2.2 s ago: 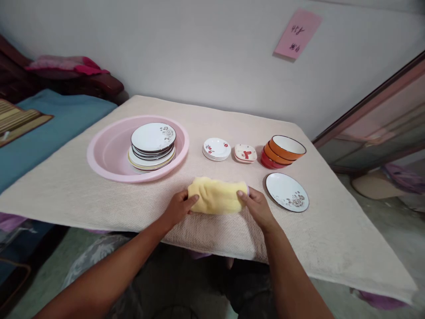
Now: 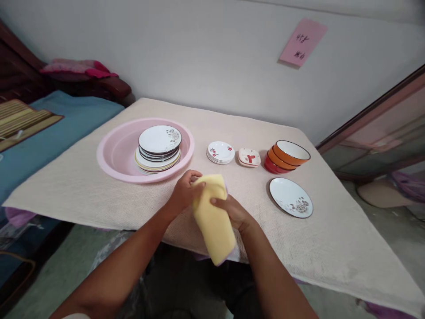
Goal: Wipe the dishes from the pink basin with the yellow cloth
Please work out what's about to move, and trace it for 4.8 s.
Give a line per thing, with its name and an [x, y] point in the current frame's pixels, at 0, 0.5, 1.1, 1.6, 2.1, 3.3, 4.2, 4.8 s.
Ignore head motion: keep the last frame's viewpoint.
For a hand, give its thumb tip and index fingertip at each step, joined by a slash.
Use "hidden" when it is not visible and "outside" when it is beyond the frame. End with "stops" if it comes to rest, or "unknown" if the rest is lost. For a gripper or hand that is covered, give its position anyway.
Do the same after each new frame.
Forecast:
yellow cloth with purple trim: [214, 219] [223, 205] [222, 204] [223, 205] [222, 205] [221, 204] [229, 174] [233, 178]
white floral plate with dark rim: [160, 139] [160, 139] [160, 139] [158, 141] [144, 137] [115, 116] [221, 189] [227, 194]
left hand: [204, 183]/[201, 175] [170, 153]/[167, 159] [153, 146]/[143, 150] [146, 143]/[139, 144] [131, 136]/[124, 132] [91, 121]/[77, 120] [212, 187]/[213, 183] [216, 191]/[219, 187]
right hand: [213, 200]/[205, 196] [224, 189]/[219, 193] [222, 190]/[219, 192] [222, 190]/[219, 193] [222, 190]/[219, 193] [222, 190]/[219, 193] [226, 183]/[229, 173] [234, 179]/[237, 173]

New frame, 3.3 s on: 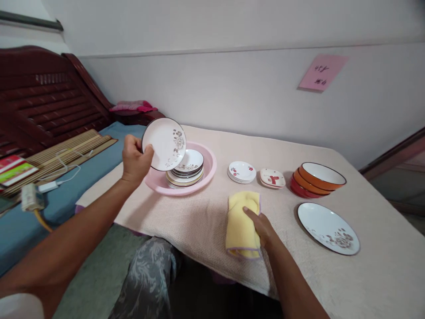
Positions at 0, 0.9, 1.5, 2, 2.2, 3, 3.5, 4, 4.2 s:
yellow cloth with purple trim: [242, 223] [250, 193] [254, 198] [232, 201] [232, 200] [243, 217] [260, 202] [237, 194] [247, 192]
white floral plate with dark rim: [164, 144] [242, 206] [249, 211] [244, 203] [243, 202] [241, 201] [248, 206] [249, 209] [246, 212]
left hand: [149, 147]/[142, 147] [233, 204]/[235, 201] [237, 209]/[240, 205] [224, 200]/[227, 207] [228, 201]/[233, 204] [227, 201]/[229, 206] [235, 208]/[237, 213] stops
right hand: [243, 209]/[240, 212] [247, 201]/[250, 192] [255, 199]/[258, 193] [235, 212]/[228, 202] [235, 212]/[231, 204] [253, 227]/[246, 221] [261, 206]/[260, 197] [241, 211]/[236, 194] [249, 207]/[248, 193]

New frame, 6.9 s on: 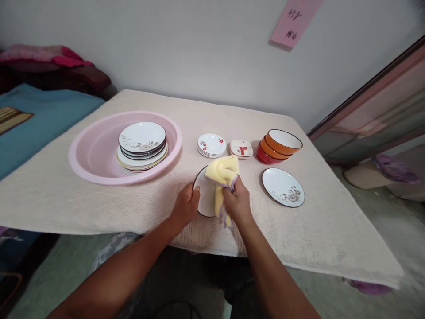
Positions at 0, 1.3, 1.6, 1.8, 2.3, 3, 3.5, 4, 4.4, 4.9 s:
yellow cloth with purple trim: [223, 180] [228, 179] [214, 211] [217, 206] [218, 180] [218, 209] [222, 178] [222, 180] [227, 178] [231, 178]
white floral plate with dark rim: [212, 191] [209, 187] [198, 178] [206, 175] [208, 189] [210, 172] [206, 186] [207, 187] [209, 181] [213, 182]
left hand: [200, 188]/[202, 193] [190, 185]/[194, 180] [175, 175]/[178, 174] [181, 171]/[186, 171] [198, 185]/[201, 181] [195, 175]/[195, 171] [189, 177]/[190, 171] [187, 174]/[193, 175] [177, 167]/[188, 181] [191, 179]/[193, 178]
right hand: [226, 187]/[223, 171] [225, 182]/[225, 172] [212, 188]/[210, 177] [218, 182]/[220, 171] [224, 190]/[222, 178] [219, 185]/[222, 173] [227, 191]/[227, 177] [226, 191]/[226, 178] [229, 187]/[228, 178] [230, 187]/[233, 179]

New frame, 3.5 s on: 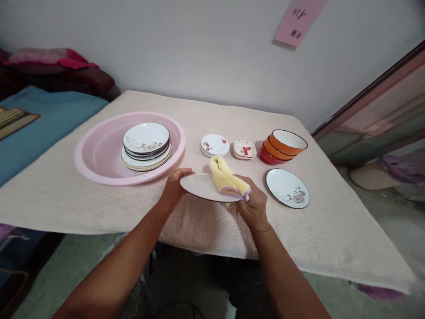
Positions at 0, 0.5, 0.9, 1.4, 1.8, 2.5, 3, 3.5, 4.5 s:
yellow cloth with purple trim: [227, 179] [227, 181] [232, 179] [236, 179] [240, 208] [219, 186] [242, 186] [242, 192] [243, 190]
white floral plate with dark rim: [211, 187] [212, 188] [213, 182] [217, 183] [219, 193] [226, 211] [219, 193] [213, 188] [213, 177]
left hand: [193, 178]/[194, 172] [191, 174]/[198, 176] [182, 168]/[192, 182] [195, 180]/[197, 178] [195, 181]/[194, 178] [205, 193]/[209, 189] [201, 181]/[199, 183] [200, 179]/[193, 185] [207, 187]/[207, 186]
right hand: [232, 192]/[232, 178] [230, 192]/[231, 179] [233, 188]/[232, 179] [234, 188]/[237, 180] [241, 206]/[232, 192] [223, 194]/[213, 186] [243, 193]/[233, 181] [239, 185]/[237, 174] [248, 177]/[244, 174]

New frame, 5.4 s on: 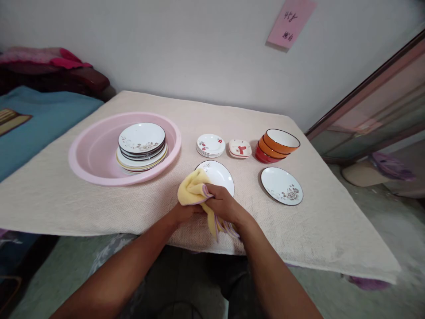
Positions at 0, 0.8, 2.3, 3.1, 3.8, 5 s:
yellow cloth with purple trim: [201, 195] [218, 196] [232, 188] [198, 189] [219, 205] hidden
white floral plate with dark rim: [214, 183] [212, 187] [210, 187] [211, 189] [212, 188] [228, 205]
left hand: [210, 209]/[209, 195] [205, 189]/[211, 193] [202, 196]/[205, 197] [206, 210]/[210, 197] [205, 194]/[209, 191] [207, 201]/[212, 201]
right hand: [204, 198]/[195, 197] [227, 201]/[220, 200] [238, 180]/[236, 175] [201, 196]/[194, 192] [225, 209]/[219, 210] unknown

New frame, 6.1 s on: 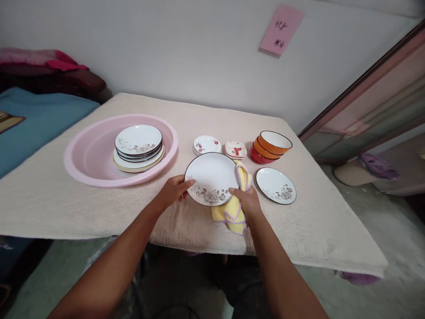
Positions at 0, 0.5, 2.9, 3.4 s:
yellow cloth with purple trim: [233, 206] [202, 218] [218, 242] hidden
white floral plate with dark rim: [212, 179] [207, 167] [281, 184] [281, 185]
left hand: [194, 179]/[193, 186] [193, 177]/[195, 187] [271, 183]/[262, 189] [269, 186]/[263, 190]
right hand: [230, 188]/[231, 181] [209, 193]/[207, 183] [208, 230]/[203, 214] unknown

